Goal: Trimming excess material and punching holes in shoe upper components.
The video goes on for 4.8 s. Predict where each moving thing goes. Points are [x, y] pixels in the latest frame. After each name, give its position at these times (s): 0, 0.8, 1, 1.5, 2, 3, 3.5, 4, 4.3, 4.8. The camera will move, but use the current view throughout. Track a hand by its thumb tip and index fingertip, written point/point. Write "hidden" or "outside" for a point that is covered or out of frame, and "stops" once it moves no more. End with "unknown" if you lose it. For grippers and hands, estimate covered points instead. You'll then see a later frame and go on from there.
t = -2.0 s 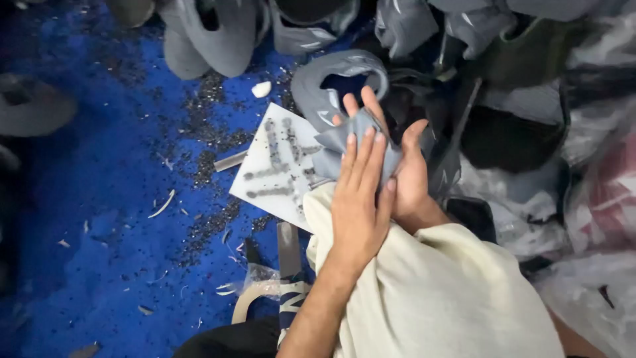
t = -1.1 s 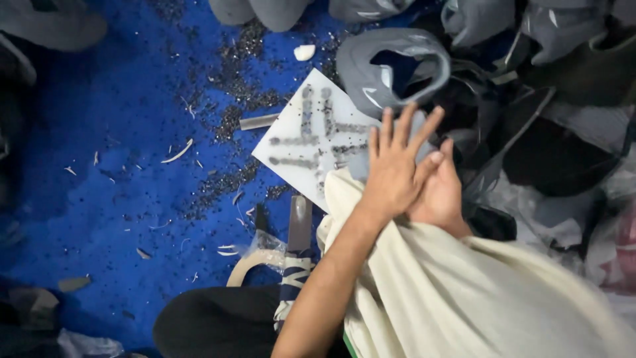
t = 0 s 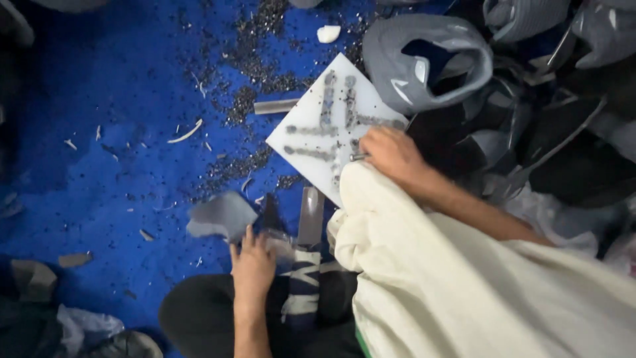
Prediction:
grey fabric scrap: [223, 216] [240, 204] stops
metal hole punch: [358, 156] [418, 81] [502, 43] [408, 140] [389, 123] [360, 97] [356, 112] [388, 78] [365, 93] [381, 71]
flat metal bar with cloth-wrapped handle: [307, 251] [307, 251] [307, 251] [307, 251] [307, 251] [307, 251] [312, 211] [323, 185] [284, 195] [324, 179]
grey shoe upper with white markings: [425, 62] [426, 51] [419, 59] [349, 157] [357, 80] [371, 98] stops
left hand: [271, 248]/[261, 233] [322, 309]/[307, 259] [321, 234]/[293, 194] [313, 153]/[308, 145] [304, 129]/[327, 99] [329, 273]/[294, 248] [343, 272]/[302, 231] [342, 215]/[323, 212] [334, 243]/[285, 227] [346, 210]/[328, 205]
right hand: [370, 164]/[366, 153] [412, 82]/[429, 51] [462, 58]/[461, 51] [395, 165]/[375, 128] [384, 83]/[370, 70] [353, 105]/[353, 108] [351, 117]/[340, 102] [368, 94]/[369, 105] [357, 93]/[355, 98] [367, 81]/[367, 86]

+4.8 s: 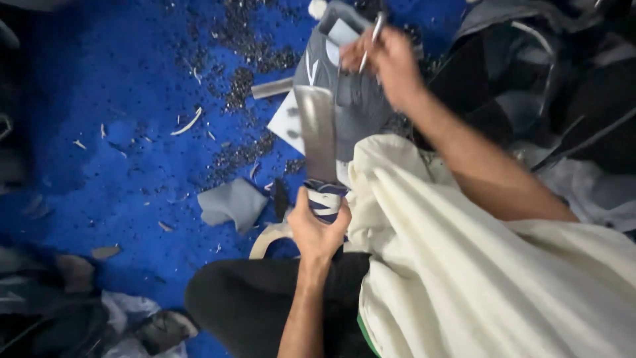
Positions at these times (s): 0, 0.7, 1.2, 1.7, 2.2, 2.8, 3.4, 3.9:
metal hole punch: [372, 42] [348, 45] [370, 14] [343, 60] [329, 74] [336, 74] [331, 80] [328, 85]
flat metal bar with cloth-wrapped handle: [320, 167] [285, 157] [319, 153] [314, 163] [284, 189] [310, 165] [315, 148] [315, 148]
left hand: [345, 198]/[326, 195] [335, 196]/[311, 193] [344, 186]/[323, 184] [349, 165]/[321, 154] [326, 219]/[308, 217] [333, 195]/[313, 191] [334, 187]/[315, 180] [333, 177]/[311, 170]
right hand: [358, 55]/[359, 61] [347, 34]/[342, 40] [364, 21]/[361, 26] [343, 59]/[338, 60] [318, 80]/[314, 82] [324, 78]/[317, 78] [328, 94]/[315, 84] [329, 81]/[317, 75]

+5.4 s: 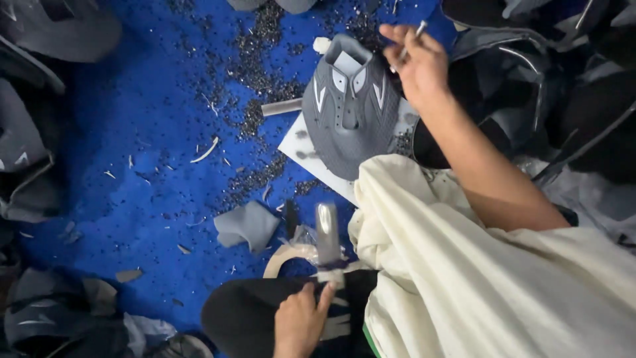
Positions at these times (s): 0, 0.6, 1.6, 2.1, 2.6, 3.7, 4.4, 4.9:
metal hole punch: [408, 46] [428, 102] hidden hidden [397, 76] [385, 78] [343, 107] [354, 102]
flat metal bar with cloth-wrapped handle: [331, 268] [329, 271] [329, 271] [329, 271] [329, 271] [329, 271] [311, 234] [329, 178]
grey shoe upper with white markings: [349, 107] outside hidden hidden hidden hidden hidden hidden
grey shoe upper with white markings: hidden hidden [322, 65] [329, 107] [334, 111] stops
left hand: [328, 278]/[312, 287] [163, 137]/[151, 125] [283, 66]/[285, 44] [318, 167]/[332, 139] [304, 134]/[277, 117] [333, 265]/[305, 238] [337, 268]/[296, 229] [348, 213]/[328, 206]
right hand: [416, 31]/[408, 33] [426, 96]/[410, 84] [344, 64]/[336, 24] [381, 144]/[360, 119] [400, 87]/[387, 77] [371, 91]/[363, 87] [341, 111]/[342, 113] [351, 105]/[342, 101]

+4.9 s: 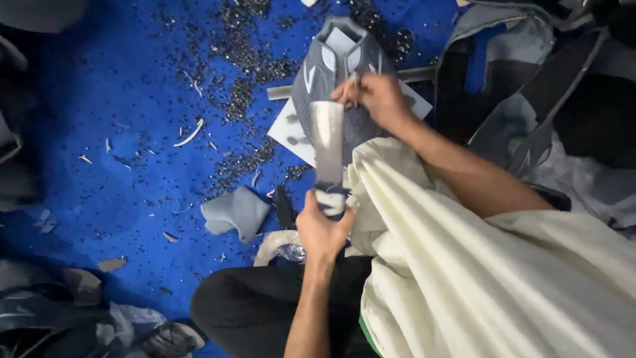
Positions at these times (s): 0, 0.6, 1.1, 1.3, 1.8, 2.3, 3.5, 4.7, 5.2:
metal hole punch: [355, 87] [345, 102] [345, 74] [344, 75] [341, 77] [352, 40] [329, 90] [327, 44] [328, 45]
flat metal bar with cloth-wrapped handle: [329, 167] [313, 209] [267, 299] [332, 146] [320, 181] [246, 305] [313, 167] [286, 158] [293, 154]
left hand: [347, 202]/[327, 196] [336, 204]/[321, 202] [324, 254]/[274, 248] [347, 188]/[323, 176] [344, 182]/[320, 171] [329, 267]/[279, 246] [334, 196]/[314, 193] [326, 191]/[302, 194] [330, 181]/[308, 177]
right hand: [352, 91]/[343, 87] [342, 103]/[331, 95] [338, 78]/[336, 83] [338, 83]/[331, 81] [340, 76]/[333, 73] [344, 37]/[341, 44] [323, 95]/[318, 95] [320, 42]/[316, 50] [319, 41]/[315, 45]

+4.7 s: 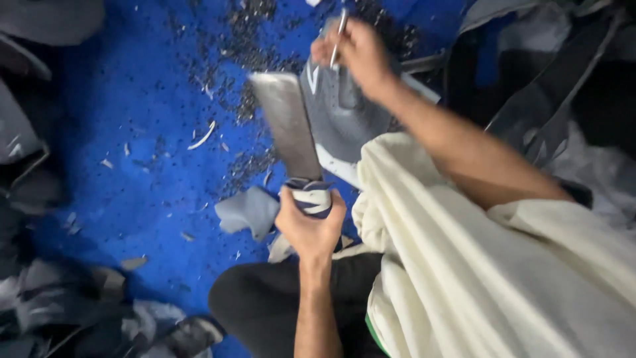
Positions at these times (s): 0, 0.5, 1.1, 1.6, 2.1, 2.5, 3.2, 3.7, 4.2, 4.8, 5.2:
metal hole punch: [338, 39] [339, 39] [359, 28] [418, 67] [417, 66] [432, 82] hidden hidden hidden hidden hidden
flat metal bar with cloth-wrapped handle: [296, 154] [305, 150] [316, 185] [348, 247] stops
grey shoe upper with white markings: [348, 97] [348, 97] [348, 97] [362, 44] hidden hidden hidden hidden hidden hidden hidden
grey shoe upper with white markings: hidden hidden hidden outside outside [367, 67] [348, 43] [349, 90] [357, 95] stops
grey shoe upper with dark lining: hidden hidden hidden hidden hidden hidden [239, 116] [239, 116] [238, 128] [233, 102] [233, 102]
left hand: [335, 187]/[312, 189] [340, 176]/[318, 172] [344, 215]/[324, 203] [328, 43]/[301, 33] outside [383, 121]/[363, 80] [326, 67]/[327, 33] [355, 152]/[359, 122] [221, 79]/[203, 71] [230, 54]/outside [224, 91]/[209, 13]
right hand: [331, 36]/[327, 45] [329, 36]/[326, 40] [359, 13]/[354, 23] [431, 53]/[414, 61] [426, 50]/[408, 62] [419, 89]/[423, 45] [391, 36]/[389, 26] [395, 137]/[380, 101] [402, 136]/[384, 110] [406, 131]/[384, 106] [408, 132]/[398, 121]

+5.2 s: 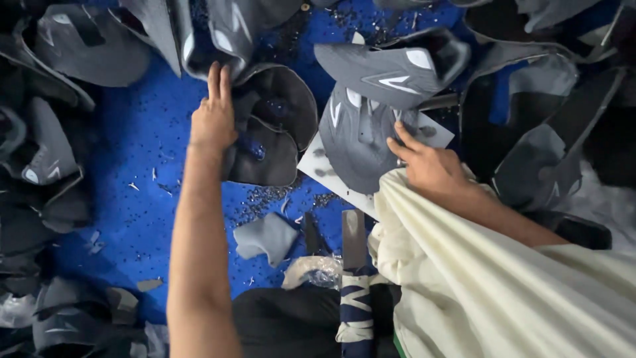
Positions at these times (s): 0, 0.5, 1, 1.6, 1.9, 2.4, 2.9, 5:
metal hole punch: hidden hidden hidden [454, 150] [505, 138] [398, 172] [394, 180] hidden
left hand: [237, 134]/[224, 67] [233, 116]/[220, 71] [392, 288]/[379, 258] [407, 257]/[391, 227] [383, 286]/[361, 256] [373, 222]/[344, 171] unknown
right hand: [415, 166]/[404, 156] [410, 165]/[392, 143] [416, 164]/[398, 135] [442, 152]/[428, 140] [479, 146]/[449, 133] [400, 186]/[385, 187] [382, 187]/[377, 195] outside

